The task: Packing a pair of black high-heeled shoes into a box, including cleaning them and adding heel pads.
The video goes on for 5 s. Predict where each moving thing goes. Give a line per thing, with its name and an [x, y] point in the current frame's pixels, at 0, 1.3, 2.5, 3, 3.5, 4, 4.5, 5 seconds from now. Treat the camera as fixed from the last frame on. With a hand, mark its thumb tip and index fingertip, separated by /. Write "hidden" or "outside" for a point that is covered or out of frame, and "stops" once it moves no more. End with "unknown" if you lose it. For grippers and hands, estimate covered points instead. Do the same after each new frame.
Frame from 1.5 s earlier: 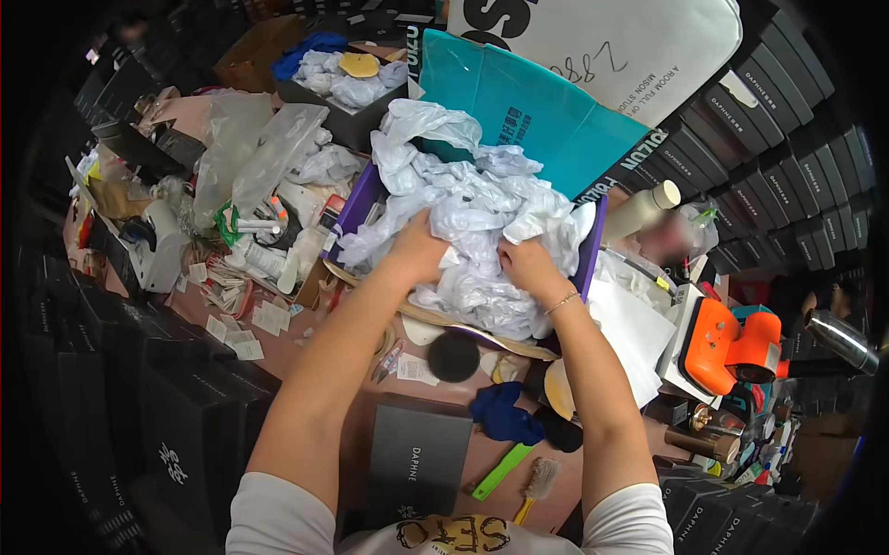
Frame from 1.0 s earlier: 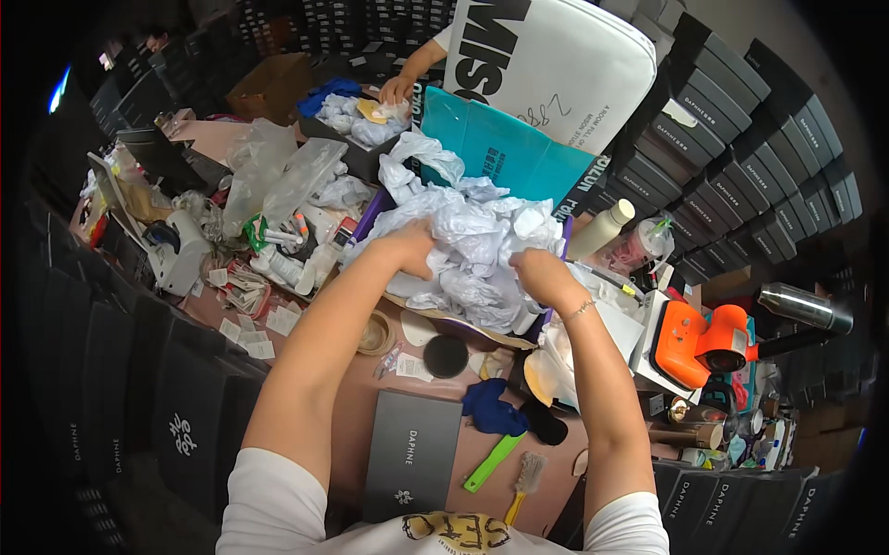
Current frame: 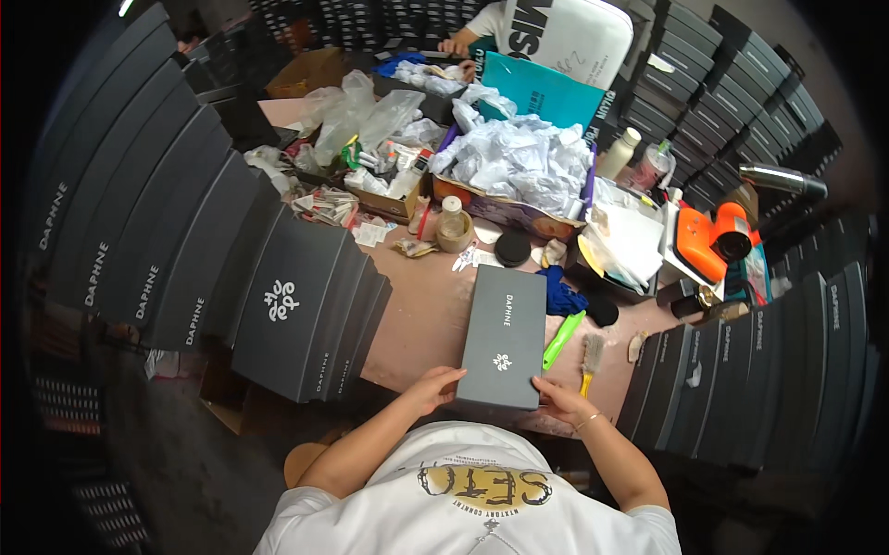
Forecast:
gray Daphne shoebox lid: [504, 336] [416, 321] stops
black high-heeled shoe: hidden [500, 330] [405, 356] [457, 367] [447, 343] [407, 299] stops
black high-heeled shoe: hidden [475, 339] [475, 339] [475, 339] [475, 339] [464, 334] [467, 357] [412, 321]
small white tissue wad: hidden hidden [478, 354] [458, 352] [453, 322] [413, 278] stops
crumpled white tissue paper: hidden hidden hidden hidden hidden [471, 324] [476, 347] [541, 359]
left hand: [461, 371]/[463, 373] [481, 395]/[482, 378] [401, 356]/[422, 368] [450, 353]/[469, 359] [454, 355]/[456, 348] [470, 355]/[472, 349] [472, 382]/[469, 357] [416, 346]/[422, 343]
right hand: [535, 377]/[525, 385] [503, 342]/[505, 318] [474, 364]/[478, 343] [464, 361]/[479, 351] [458, 343]/[476, 308] [454, 404]/[463, 391] [477, 362]/[483, 354] [539, 369]/[542, 348]

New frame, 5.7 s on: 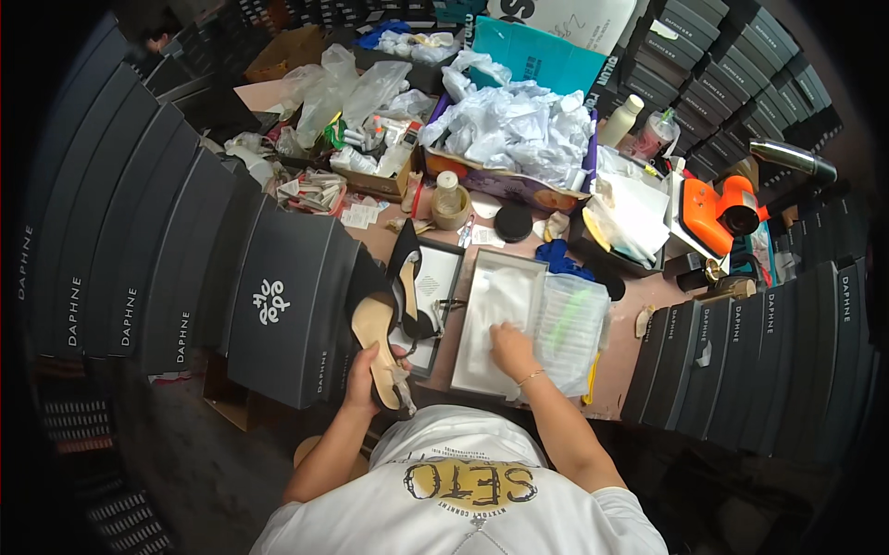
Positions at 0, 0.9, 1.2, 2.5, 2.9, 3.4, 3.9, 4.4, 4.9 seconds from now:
black high-heeled shoe: [374, 326] [485, 328] [485, 328] [485, 328] [485, 328] [486, 322] [489, 316] stops
small white tissue wad: [411, 259] [411, 259] hidden hidden hidden [407, 267] [416, 278] hidden hidden
crumpled white tissue paper: hidden [493, 325] [479, 306] [491, 303] [516, 302] [438, 339] [441, 345] [431, 323] [437, 274]
left hand: [375, 342]/[400, 350] [489, 328]/[494, 316] [473, 318]/[478, 296] [479, 313]/[474, 309] [518, 284]/[520, 282] [411, 304]/[398, 302] [420, 316]/[412, 313] [434, 292]/[432, 288] [436, 254]/[439, 240]
right hand: [491, 352]/[494, 340] [501, 307]/[490, 311] [495, 295]/[496, 283] [582, 176]/[587, 173] [567, 183]/[566, 176] [511, 291]/[510, 285] [480, 314]/[478, 307] [491, 219]/[487, 216] [477, 158]/[469, 156]

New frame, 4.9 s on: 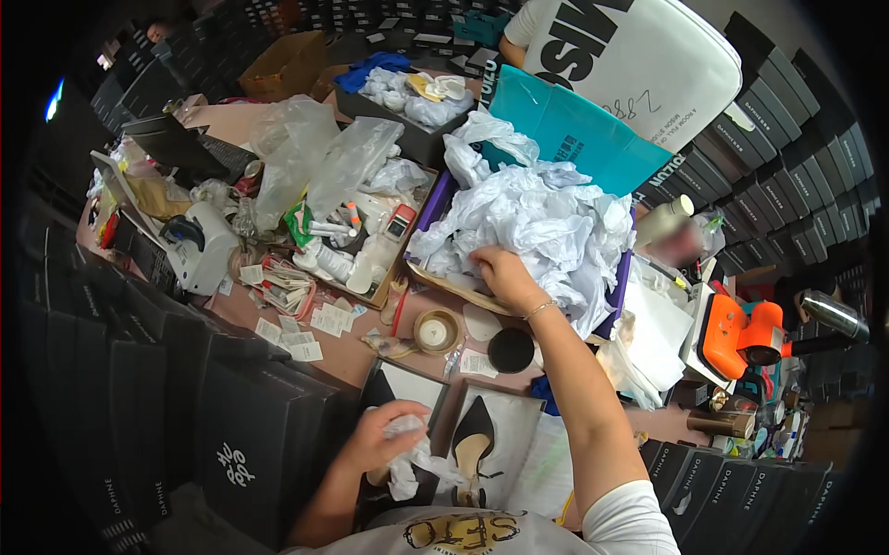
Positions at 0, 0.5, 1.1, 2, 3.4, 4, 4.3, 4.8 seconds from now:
crumpled white tissue paper: [415, 455] [469, 221] hidden hidden hidden hidden hidden hidden
large white tissue sheet: hidden hidden hidden [479, 272] [471, 488] [464, 491] [414, 495] [401, 484]
left hand: [417, 430]/[421, 409] [448, 242]/[450, 215] [451, 250]/[458, 236] [461, 244]/[458, 225] [456, 489]/[466, 471] [380, 447]/[384, 437] [371, 470]/[377, 460] [403, 503]/[417, 466]
right hand: [483, 264]/[474, 258] [493, 268]/[484, 257] [486, 290]/[488, 267] [492, 279]/[490, 269] [489, 483]/[481, 485] [540, 507]/[542, 499] [432, 531]/[439, 508] [445, 524]/[436, 513]

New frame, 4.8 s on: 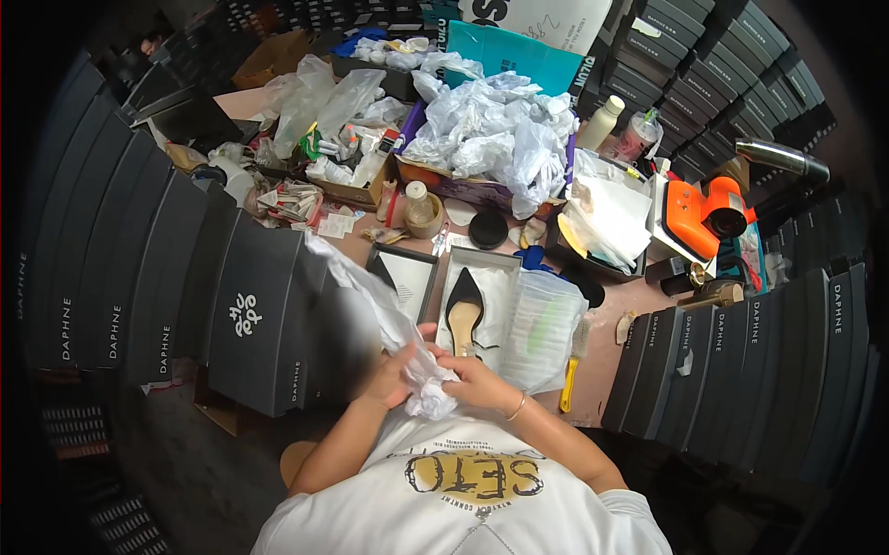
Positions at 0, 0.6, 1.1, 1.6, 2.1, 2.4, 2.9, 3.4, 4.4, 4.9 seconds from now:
large white tissue sheet: [396, 333] [360, 318] [388, 287] [430, 308] [480, 380] [436, 339] [395, 293] [412, 296] [557, 424] [506, 506]
left hand: [396, 338]/[411, 319] [357, 307]/[371, 308] [400, 286]/[406, 279] [435, 304]/[442, 307] [420, 382]/[431, 362] [423, 341]/[440, 334] [410, 302]/[417, 292] [419, 313]/[420, 302] [539, 448]/[546, 432] [479, 491]/[498, 490]
right hand: [443, 384]/[433, 373] [480, 222]/[485, 218] [458, 154]/[452, 145] [469, 329]/[469, 320] [488, 398]/[484, 397] [464, 198]/[457, 191] [462, 145]/[469, 145] [439, 142]/[438, 136] [551, 453]/[552, 439] [534, 510]/[538, 500]

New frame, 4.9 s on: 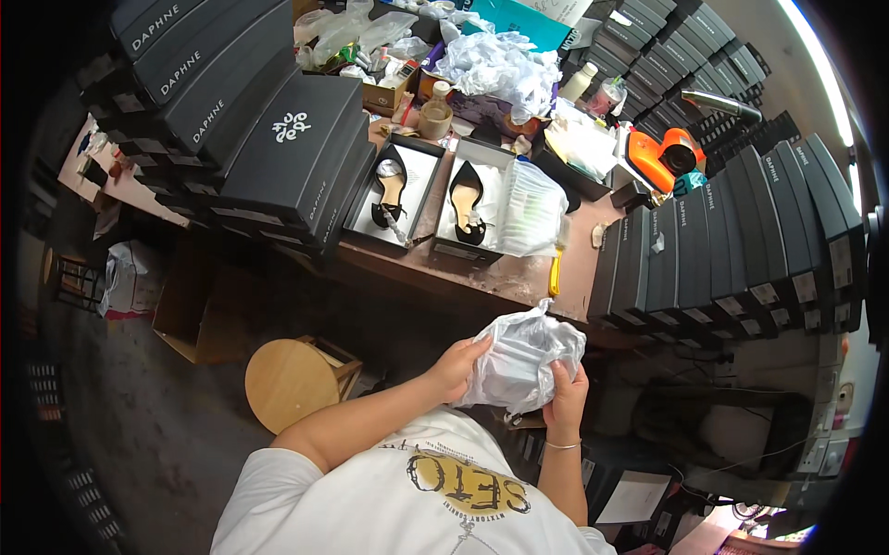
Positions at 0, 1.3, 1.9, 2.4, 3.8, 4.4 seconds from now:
large white tissue sheet: [521, 361] [545, 349] [491, 358] [481, 378] [485, 229] [474, 217]
left hand: [493, 338]/[509, 346] [530, 395]/[539, 377] [465, 349]/[470, 329] [475, 360]/[482, 343] [482, 198]/[499, 206] [482, 210]/[490, 214]
right hand: [552, 362]/[553, 351] [542, 377]/[549, 365] [541, 405]/[539, 400] [494, 372]/[491, 358] [511, 246]/[500, 220] [501, 226]/[500, 190]

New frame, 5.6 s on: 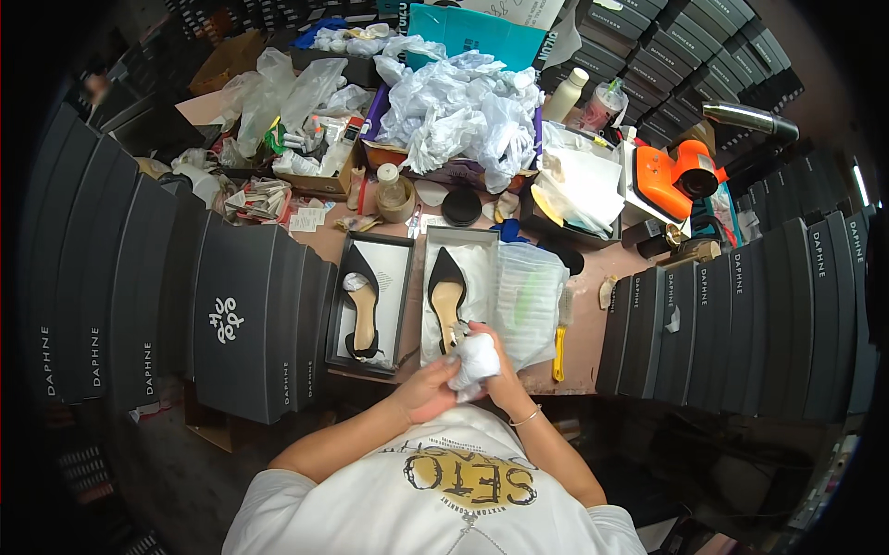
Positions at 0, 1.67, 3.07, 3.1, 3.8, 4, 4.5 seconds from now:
black high-heeled shoe: [446, 298] [438, 321] [466, 337] [466, 337] [457, 336] [423, 307] [427, 311]
blue cleaning cloth: [508, 230] [508, 230] [494, 309] [497, 303] [524, 336] [557, 331] [616, 270]
large white tissue sheet: [474, 362] hidden hidden hidden hidden hidden [441, 357]
left hand: [458, 360]/[474, 353] [449, 348]/[456, 335] [487, 367]/[490, 349] [488, 367]/[493, 350] [479, 359]/[481, 343] [437, 321]/[459, 311] [424, 313]/[456, 318]
right hand: [477, 356]/[472, 333] [492, 364]/[479, 355] [466, 349]/[468, 332] [460, 335]/[466, 324] [529, 343]/[518, 335] [588, 322]/[576, 313] [628, 254]/[631, 250]

